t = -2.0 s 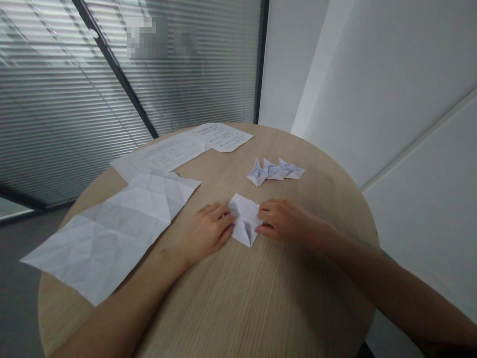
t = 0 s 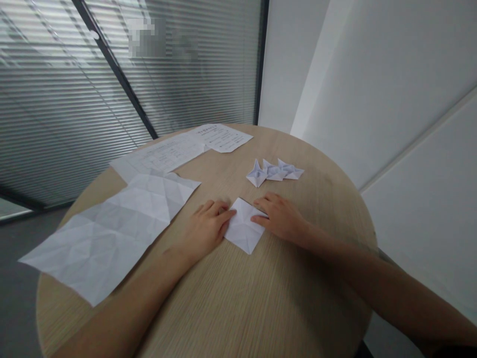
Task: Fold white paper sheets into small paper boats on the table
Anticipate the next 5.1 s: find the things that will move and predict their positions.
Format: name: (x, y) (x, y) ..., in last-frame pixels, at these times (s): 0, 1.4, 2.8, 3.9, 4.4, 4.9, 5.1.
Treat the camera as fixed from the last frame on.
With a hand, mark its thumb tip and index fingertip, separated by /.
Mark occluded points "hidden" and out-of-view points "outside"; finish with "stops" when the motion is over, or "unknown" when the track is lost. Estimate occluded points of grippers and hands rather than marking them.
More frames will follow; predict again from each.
white paper being folded into a boat: (244, 225) (240, 226) (242, 227) (245, 229) (248, 213) (244, 207) (239, 205)
left hand: (227, 220)/(236, 215) (237, 225)/(231, 221) (234, 220)/(237, 218) (250, 248)/(235, 226) (239, 228)/(232, 225) (232, 211)/(221, 215) (227, 205)/(220, 208)
right hand: (253, 216)/(254, 205) (255, 229)/(248, 227) (257, 221)/(250, 211) (247, 234)/(244, 217) (246, 214)/(255, 222) (243, 215)/(251, 218) (242, 225)/(253, 222)

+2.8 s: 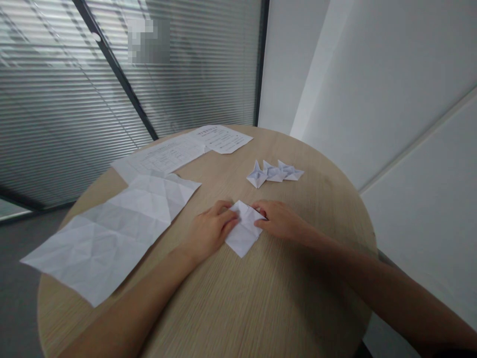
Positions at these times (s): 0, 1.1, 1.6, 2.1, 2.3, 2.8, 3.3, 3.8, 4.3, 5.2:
white paper being folded into a boat: (242, 228) (245, 230) (248, 214) (244, 208) (239, 206) (241, 211) (247, 209) (252, 208) (244, 217) (242, 224)
left hand: (234, 221)/(237, 219) (251, 249)/(235, 227) (239, 228)/(232, 226) (232, 212)/(222, 216) (228, 206)/(221, 209) (227, 207)/(226, 209) (248, 227)/(242, 211) (245, 228)/(245, 205) (232, 217)/(237, 207) (235, 226)/(228, 233)
right hand: (257, 222)/(250, 212) (247, 235)/(244, 218) (246, 215)/(255, 223) (244, 216)/(251, 219) (242, 226)/(253, 223) (244, 216)/(248, 217) (244, 219)/(245, 212) (246, 213)/(246, 203) (251, 211)/(246, 200) (253, 222)/(257, 226)

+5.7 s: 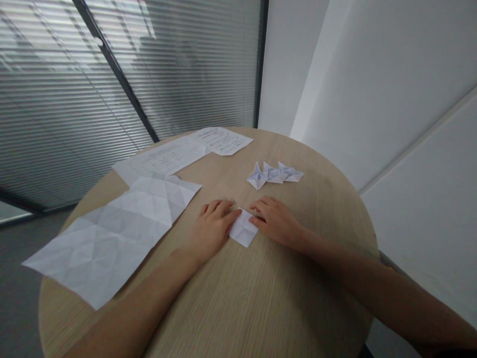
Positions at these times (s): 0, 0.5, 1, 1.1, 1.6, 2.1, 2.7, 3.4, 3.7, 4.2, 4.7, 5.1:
white paper being folded into a boat: (244, 228) (245, 227) (246, 230) (244, 227) (246, 220) (246, 218) (245, 227) (252, 225) (252, 217) (243, 217) (241, 213) (242, 213)
left hand: (232, 220)/(241, 213) (236, 223)/(240, 211) (238, 224)/(241, 210) (236, 220)/(240, 208) (238, 232)/(244, 236) (235, 223)/(242, 209) (245, 235)/(240, 234) (243, 233)/(235, 225) (254, 237)/(239, 225) (249, 227)/(236, 221) (234, 215)/(240, 208) (240, 225)/(239, 217)
right hand: (251, 218)/(250, 211) (259, 220)/(250, 214) (260, 223)/(256, 220) (258, 222)/(254, 219) (262, 216)/(256, 223) (257, 217)/(247, 201) (253, 226)/(251, 227) (251, 231)/(252, 227) (251, 221)/(250, 217) (240, 228)/(239, 211) (252, 212)/(245, 208) (247, 223)/(243, 214)

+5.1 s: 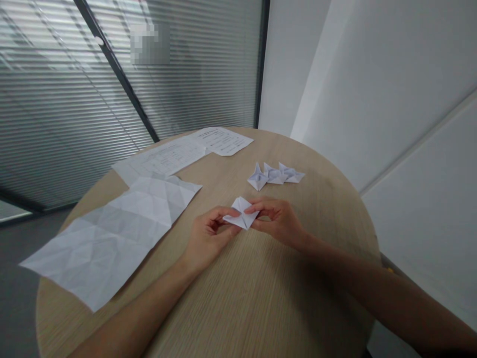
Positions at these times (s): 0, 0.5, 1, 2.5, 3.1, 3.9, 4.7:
white paper being folded into a boat: (242, 214) (239, 220) (242, 222) (245, 223) (241, 222) (245, 223) (244, 229)
left hand: (240, 226)/(239, 218) (240, 220)/(236, 210) (235, 233)/(242, 234) (237, 228)/(240, 227) (238, 226)/(241, 221) (241, 226)/(242, 227) (241, 228)/(242, 231)
right hand: (247, 224)/(243, 215) (244, 219)/(242, 207) (252, 227)/(246, 231) (247, 233)/(246, 224) (252, 222)/(251, 226) (243, 229)/(244, 220) (241, 228)/(247, 225)

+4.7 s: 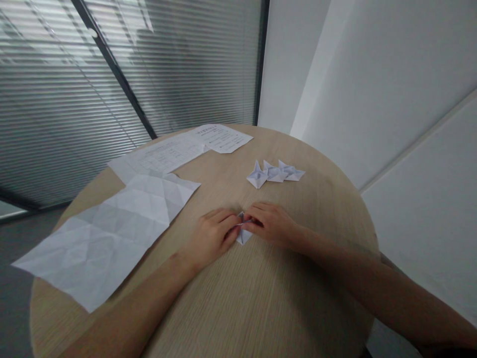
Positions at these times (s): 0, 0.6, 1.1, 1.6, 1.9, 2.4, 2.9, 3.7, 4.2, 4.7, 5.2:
white paper being folded into a boat: (244, 228) (240, 200) (243, 201) (288, 153) (284, 166) stops
large creased white paper sheet: (113, 234) (113, 234) (113, 234) (113, 234) (113, 234) (113, 234) (121, 229) (113, 224) (104, 220) (172, 191) (227, 242)
left hand: (240, 227)/(241, 229) (213, 201)/(215, 204) (219, 203)/(219, 207) (219, 204)/(220, 205) (219, 204)/(220, 205) (197, 190)/(187, 181) (195, 211)/(185, 211) (171, 204)/(170, 209) (167, 199)/(167, 205) (178, 200)/(177, 206) (175, 283)/(182, 299)
right hand: (240, 226)/(246, 224) (268, 191)/(267, 196) (270, 192)/(271, 196) (304, 165)/(303, 168) (301, 168)/(301, 171) (301, 167)/(302, 165) (296, 168)/(297, 167) (294, 170)/(294, 168) (295, 170)/(295, 169) (297, 169)/(296, 167) (273, 186)/(273, 175)

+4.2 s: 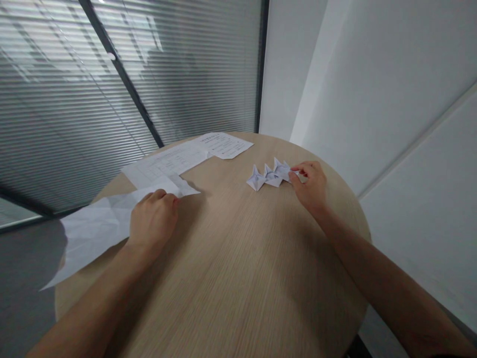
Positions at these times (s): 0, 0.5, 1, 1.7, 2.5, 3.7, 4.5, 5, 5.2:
large creased white paper sheet: (121, 217) (179, 190) (228, 239) (228, 240) (229, 244) (227, 221) (227, 215) (230, 229) (231, 230)
left hand: (174, 200)/(174, 206) (184, 199)/(183, 205) (180, 274)/(187, 289) (217, 269)/(217, 221) (193, 269)/(204, 236) (196, 265)/(200, 232) (198, 234)/(224, 228) (228, 257)/(229, 218) (219, 266)/(224, 220)
right hand: (291, 173)/(291, 171) (293, 171)/(292, 170) (270, 187)/(269, 177) (248, 270)/(238, 225) (290, 281)/(260, 228) (256, 221)/(269, 233) (250, 238)/(238, 219) (235, 247)/(226, 218) (251, 253)/(236, 222)

